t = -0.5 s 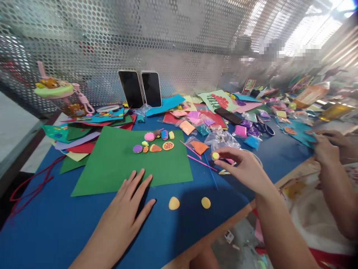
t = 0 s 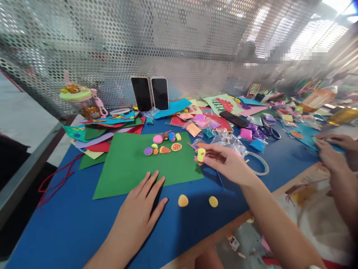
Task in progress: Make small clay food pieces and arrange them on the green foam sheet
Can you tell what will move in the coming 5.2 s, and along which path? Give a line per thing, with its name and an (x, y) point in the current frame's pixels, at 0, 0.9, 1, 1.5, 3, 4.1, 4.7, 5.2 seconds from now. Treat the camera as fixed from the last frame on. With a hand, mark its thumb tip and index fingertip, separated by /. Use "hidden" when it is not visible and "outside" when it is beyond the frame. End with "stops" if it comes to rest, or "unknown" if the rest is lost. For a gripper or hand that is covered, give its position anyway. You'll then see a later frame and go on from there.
pink and yellow clay roll: (201, 155) (156, 189) (156, 190) (158, 123) hidden (160, 126) (156, 132) (156, 139)
round pink clay cake: (158, 139) (158, 139) (158, 139) (158, 139) (158, 139) (158, 139) (158, 139) (146, 142)
left hand: (165, 200)/(165, 179) (157, 191)/(156, 186) (156, 191)/(155, 185) (159, 193)/(159, 182) (163, 203)/(168, 183) (163, 204)/(167, 183) (144, 148)/(146, 138) (146, 147)/(144, 140)
right hand: (202, 161)/(198, 154) (159, 195)/(157, 189) (156, 196)/(157, 192) (156, 125)/(162, 124) (156, 142)/(149, 139) (163, 127)/(157, 127) (159, 137)/(155, 130) (159, 143)/(155, 138)

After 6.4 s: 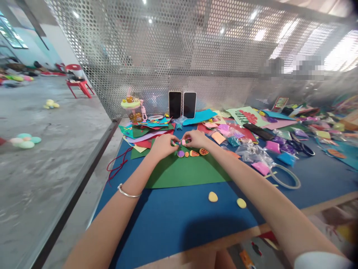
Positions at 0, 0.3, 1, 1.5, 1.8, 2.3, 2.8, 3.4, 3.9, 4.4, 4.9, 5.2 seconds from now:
bag of orange clay: hidden (233, 155) (233, 155) (233, 155) (232, 155) (231, 155) (230, 155) (231, 150) (154, 146) stops
yellow oval clay piece: (242, 203) (242, 203) (242, 203) (242, 203) (242, 203) (242, 203) (242, 203) (242, 203) (242, 203) (242, 203) (241, 202) (231, 188)
left hand: (179, 146)/(179, 143) (173, 151)/(174, 147) (173, 157)/(174, 149) (170, 156)/(174, 150) (168, 156)/(174, 146) (174, 157)/(174, 150) (172, 155)/(171, 150) (170, 157)/(169, 151) (166, 163)/(163, 165) (176, 158)/(173, 161) (193, 175)/(193, 173) (215, 204)/(216, 186)
right hand: (185, 145)/(184, 141) (185, 145)/(184, 141) (188, 146)/(186, 138) (204, 146)/(202, 143) (209, 146)/(207, 144) (209, 148)/(207, 146) (223, 149)/(222, 148) (227, 151)/(228, 145) (156, 149)/(154, 141) (218, 166)/(213, 160) (244, 210)/(239, 201) (234, 193)/(228, 187)

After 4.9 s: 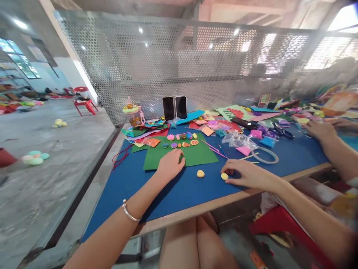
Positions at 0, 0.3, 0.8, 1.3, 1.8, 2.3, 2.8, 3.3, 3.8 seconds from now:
yellow oval clay piece: (224, 176) (215, 166) (213, 165) stops
left hand: (184, 159)/(184, 158) (201, 178)/(202, 165) (203, 181)/(206, 171) (202, 181)/(201, 171) (203, 181)/(201, 169) (203, 181)/(202, 168) (201, 170)/(199, 158) (197, 169)/(188, 167) (193, 165)/(185, 165)
right hand: (226, 181)/(222, 176) (217, 169)/(213, 166) (214, 169)/(210, 163) (215, 177)/(209, 167) (207, 186)/(200, 170) (220, 168)/(213, 162) (216, 172)/(209, 164) (219, 129)/(218, 124) (215, 131)/(217, 125)

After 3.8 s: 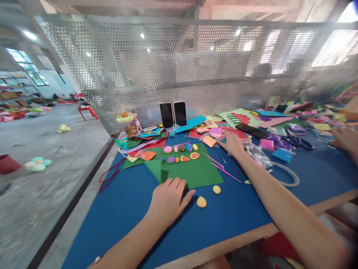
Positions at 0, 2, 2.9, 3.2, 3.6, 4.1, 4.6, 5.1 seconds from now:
pink sculpting tool: (226, 172) (226, 172) (226, 172) (226, 172) (226, 172) (229, 173) (223, 168) (204, 169)
right hand: (219, 141)/(222, 134) (219, 137)/(215, 133) (228, 165)/(231, 165) (223, 161)/(226, 161) (221, 154)/(219, 151) (224, 166)/(227, 169) (226, 167)/(225, 167) (205, 169)/(206, 171)

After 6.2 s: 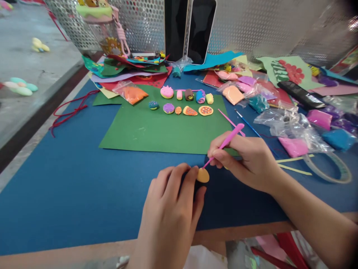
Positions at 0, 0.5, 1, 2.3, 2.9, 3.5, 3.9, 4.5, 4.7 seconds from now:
pink sculpting tool: (224, 144) (221, 146) (222, 145) (224, 148) (221, 145) (222, 144) (221, 153) (224, 151) (221, 152)
right hand: (211, 158)/(213, 162) (210, 161)/(211, 165) (212, 157)/(212, 164) (212, 160)/(215, 169) (214, 154)/(216, 164) (213, 155)/(213, 164) (211, 166)/(211, 172) stops

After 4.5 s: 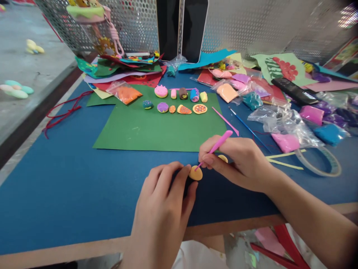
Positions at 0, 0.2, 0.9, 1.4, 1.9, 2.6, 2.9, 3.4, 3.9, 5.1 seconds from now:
pink sculpting tool: (215, 149) (213, 150) (212, 152) (213, 153) (215, 151) (213, 149) (213, 150) (216, 150) (217, 151) (221, 154)
right hand: (202, 161)/(206, 168) (201, 162)/(204, 169) (200, 163)/(200, 169) (202, 162)/(203, 169) (202, 160)/(207, 169) (203, 158)/(208, 166) (205, 160)/(210, 168) (203, 163)/(210, 170) (206, 162)/(212, 172) (208, 166)/(213, 174)

